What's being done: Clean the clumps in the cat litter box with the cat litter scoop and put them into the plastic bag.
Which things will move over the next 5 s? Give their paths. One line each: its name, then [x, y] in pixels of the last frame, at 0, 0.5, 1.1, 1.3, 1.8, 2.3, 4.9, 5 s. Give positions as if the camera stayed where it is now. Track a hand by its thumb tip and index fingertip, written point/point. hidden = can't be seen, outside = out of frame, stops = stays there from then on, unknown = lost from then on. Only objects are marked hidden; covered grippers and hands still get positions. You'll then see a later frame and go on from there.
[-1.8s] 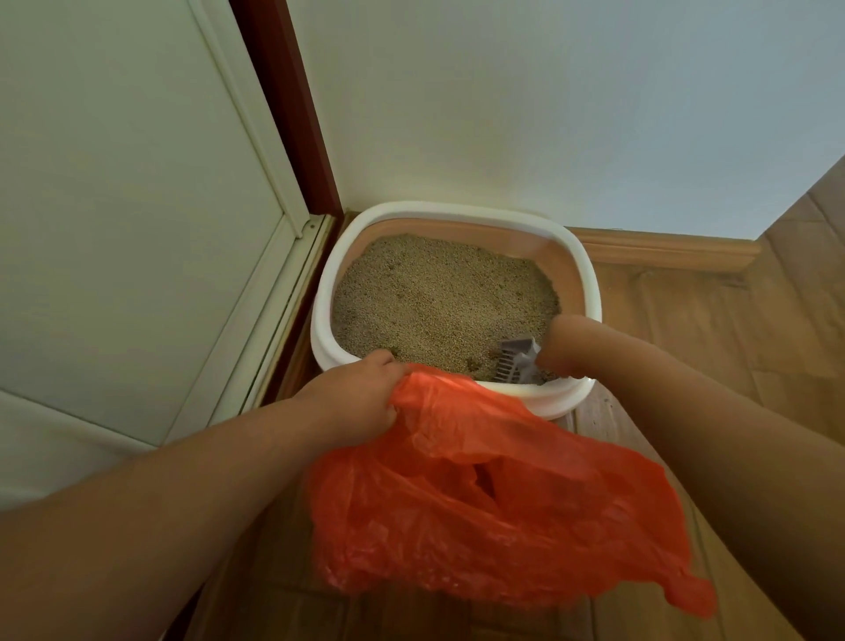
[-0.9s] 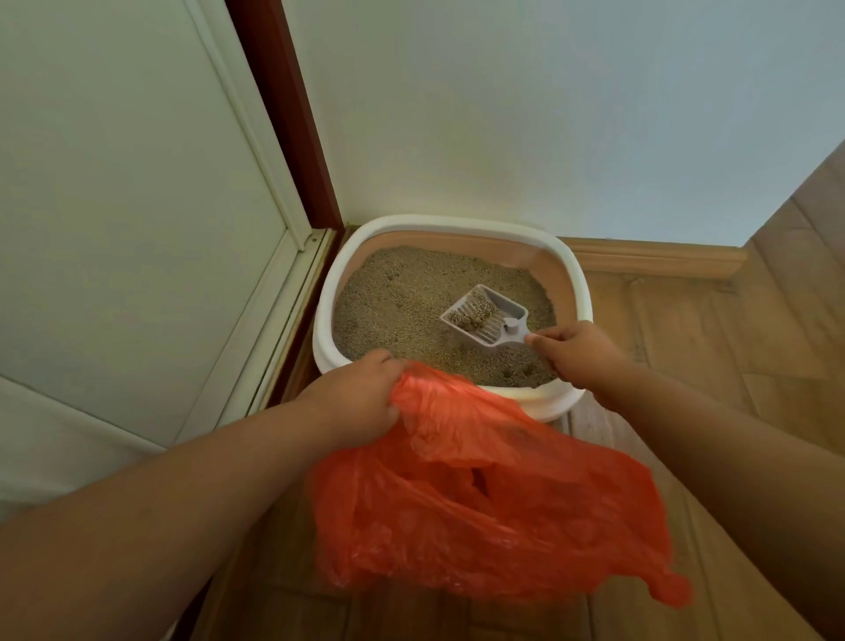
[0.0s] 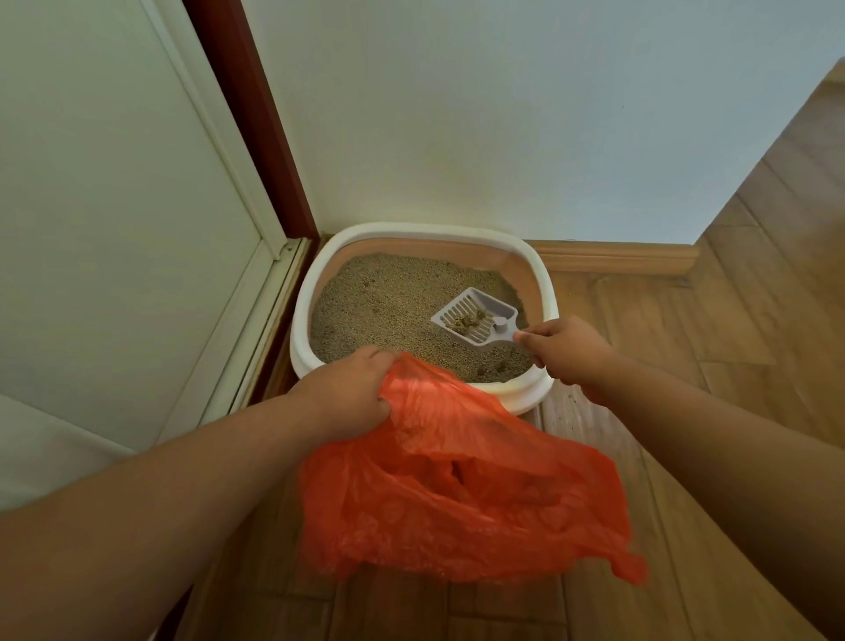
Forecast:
grey slotted litter scoop: [485, 320] [490, 320] [474, 307] [459, 339] [437, 413] [436, 418] [464, 366] [456, 363]
red plastic bag: [457, 476] [457, 473] [456, 468] [453, 465] [456, 456] [458, 455] [457, 489] [456, 489]
left hand: [389, 395]/[403, 341] [390, 398]/[400, 341] [379, 413]/[391, 343] [362, 403]/[386, 333] [369, 387]/[382, 320] [365, 388]/[383, 318] [357, 400]/[374, 373] [354, 402]/[370, 373]
right hand: [517, 331]/[512, 340] [522, 332]/[517, 342] [515, 325]/[522, 345] [514, 345]/[512, 355] [475, 392]/[459, 389] [465, 398]/[460, 408] [485, 358]/[486, 363] [479, 352]/[477, 366]

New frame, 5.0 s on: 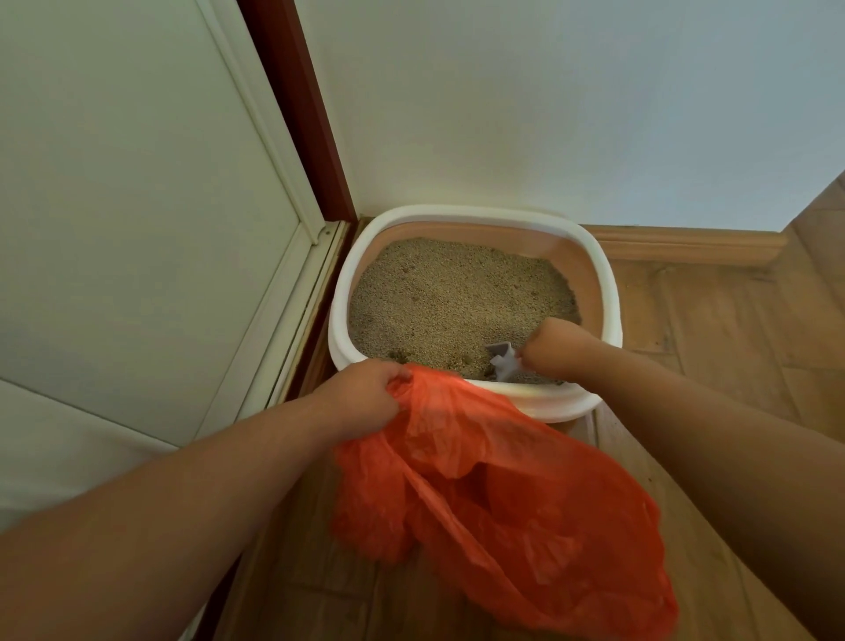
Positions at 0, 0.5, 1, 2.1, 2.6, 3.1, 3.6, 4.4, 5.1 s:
grey slotted litter scoop: [504, 361] [486, 355] [463, 350] [405, 337] [506, 300] [526, 312] [525, 314] [519, 296] [519, 297]
red plastic bag: [504, 500] [500, 498] [502, 498] [474, 490] [502, 492] [504, 492] [499, 484] stops
left hand: [396, 400]/[412, 369] [383, 400]/[406, 371] [393, 398]/[412, 370] [364, 405]/[392, 375] [416, 392]/[433, 359] [417, 387]/[441, 350] [413, 383]/[435, 339] [413, 382]/[431, 336] [412, 391]/[424, 334]
right hand: [530, 350]/[528, 364] [522, 357]/[517, 360] [496, 347]/[496, 356] [446, 349]/[431, 344] [554, 318]/[542, 309] [575, 331]/[563, 321] [572, 331]/[559, 321] [566, 320]/[552, 308] [570, 322]/[556, 309]

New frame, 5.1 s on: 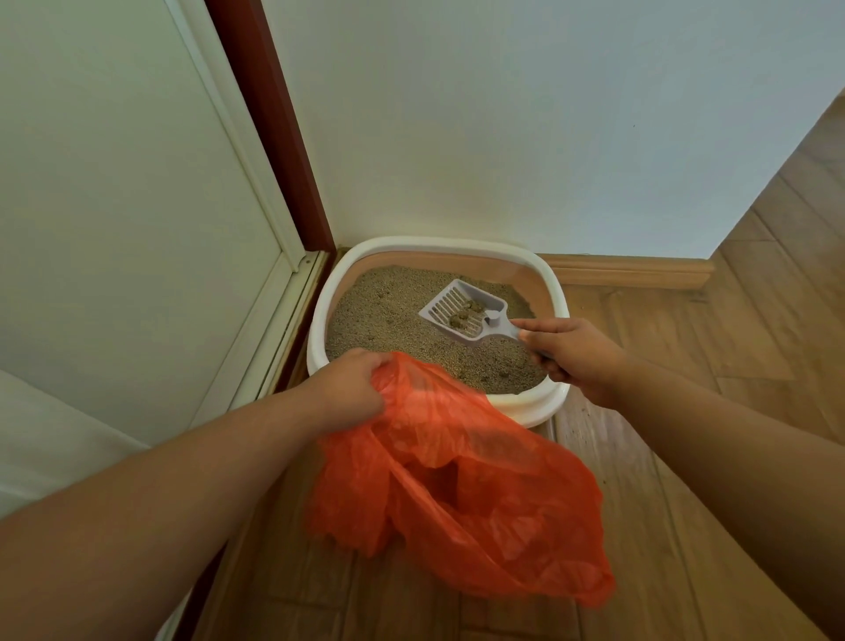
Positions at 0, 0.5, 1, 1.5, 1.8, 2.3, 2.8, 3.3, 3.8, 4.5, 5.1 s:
grey slotted litter scoop: [477, 315] [458, 390] [449, 434] [436, 430] [430, 419] [426, 408] [430, 423] [440, 415] [436, 386] [454, 378] [447, 388]
red plastic bag: [461, 478] [457, 487] [456, 483] [451, 473] [448, 470] [447, 472] [448, 473] [448, 474] [449, 478] [449, 475] [445, 462]
left hand: [382, 400]/[394, 350] [361, 426]/[399, 352] [367, 424]/[407, 356] [361, 415]/[394, 342] [356, 414]/[389, 343] [359, 408]/[384, 347] [361, 407]/[391, 347] [360, 410]/[390, 349] [414, 391]/[405, 350] [372, 398]/[389, 343] [349, 389]/[387, 344]
right hand: [521, 336]/[510, 325] [519, 372]/[497, 368] [477, 406]/[457, 409] [465, 404]/[448, 407] [464, 394]/[448, 395] [472, 384]/[446, 381] [459, 400]/[439, 406] [475, 385]/[458, 386] [477, 365]/[462, 360] [491, 354]/[473, 351] [481, 366]/[467, 365]

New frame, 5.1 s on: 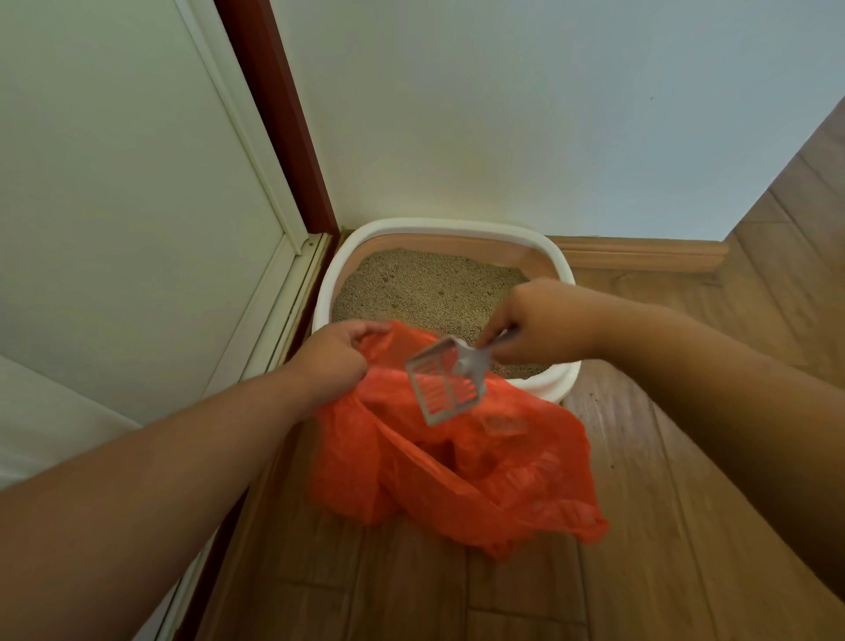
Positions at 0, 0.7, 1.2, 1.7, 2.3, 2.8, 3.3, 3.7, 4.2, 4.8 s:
grey slotted litter scoop: [456, 373] [535, 328] [541, 343] [487, 354] [457, 330] [473, 303] [477, 303] [473, 298] [451, 396] [439, 385]
red plastic bag: [453, 447] [454, 464] [455, 463] [454, 463] [454, 463] [457, 463] [457, 459] [455, 453] stops
left hand: [355, 373]/[394, 328] [369, 386]/[398, 366] [362, 384]/[393, 365] [368, 386]/[394, 361] [362, 384]/[392, 362] [370, 380]/[400, 353] [377, 384]/[402, 345] [373, 384]/[388, 323] [374, 389]/[397, 324] [360, 390]/[384, 329]
right hand: [491, 350]/[477, 350] [550, 328]/[554, 331] [558, 324]/[571, 333] [514, 343]/[516, 347] [500, 335]/[486, 329] [518, 322]/[504, 314] [526, 321]/[511, 312] [534, 309]/[517, 301] [493, 376]/[465, 373] [479, 365]/[461, 361]

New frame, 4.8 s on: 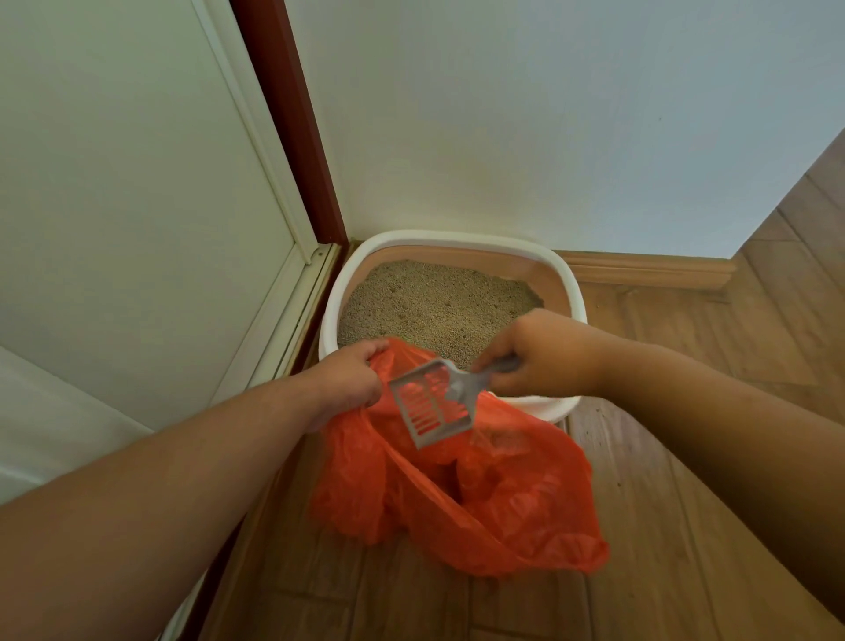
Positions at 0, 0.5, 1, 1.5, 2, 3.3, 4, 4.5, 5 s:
grey slotted litter scoop: [446, 397] [449, 334] [417, 348] [387, 342] [436, 309] [516, 312] [482, 388] [462, 397] [528, 328]
red plastic bag: [457, 467] [456, 476] [446, 472] [425, 471] [456, 471] stops
left hand: [367, 400]/[392, 340] [372, 397]/[389, 366] [364, 392]/[380, 368] [358, 390]/[379, 366] [361, 388]/[389, 361] [397, 384]/[420, 354] [381, 419]/[416, 345] [376, 421]/[413, 348] [384, 402]/[418, 373]
right hand: [487, 378]/[469, 374] [496, 339]/[479, 340] [439, 342]/[440, 357] [411, 347]/[402, 343] [474, 328]/[462, 320] [566, 333]/[549, 322] [549, 367]/[518, 361] [521, 373]/[489, 370] [564, 322]/[551, 327]

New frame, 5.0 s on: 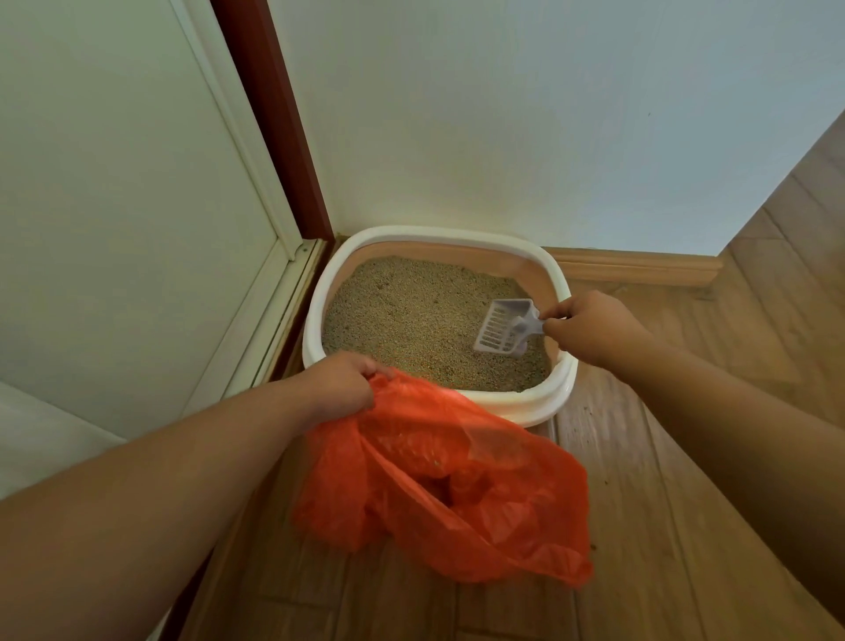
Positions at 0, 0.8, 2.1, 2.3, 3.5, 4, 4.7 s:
grey slotted litter scoop: [515, 326] [471, 338] [394, 360] [394, 359] [464, 309] [469, 308] [458, 386]
left hand: [368, 403]/[403, 372] [351, 388]/[390, 375] [335, 397]/[374, 394] [329, 397]/[370, 394] [370, 395]/[401, 364] [367, 387]/[392, 344] [359, 411]/[398, 343]
right hand: [552, 320]/[538, 326] [510, 336]/[494, 343] [417, 357]/[407, 373] [417, 355]/[406, 357] [514, 327]/[499, 317] [522, 325]/[506, 315] [528, 357]/[499, 352]

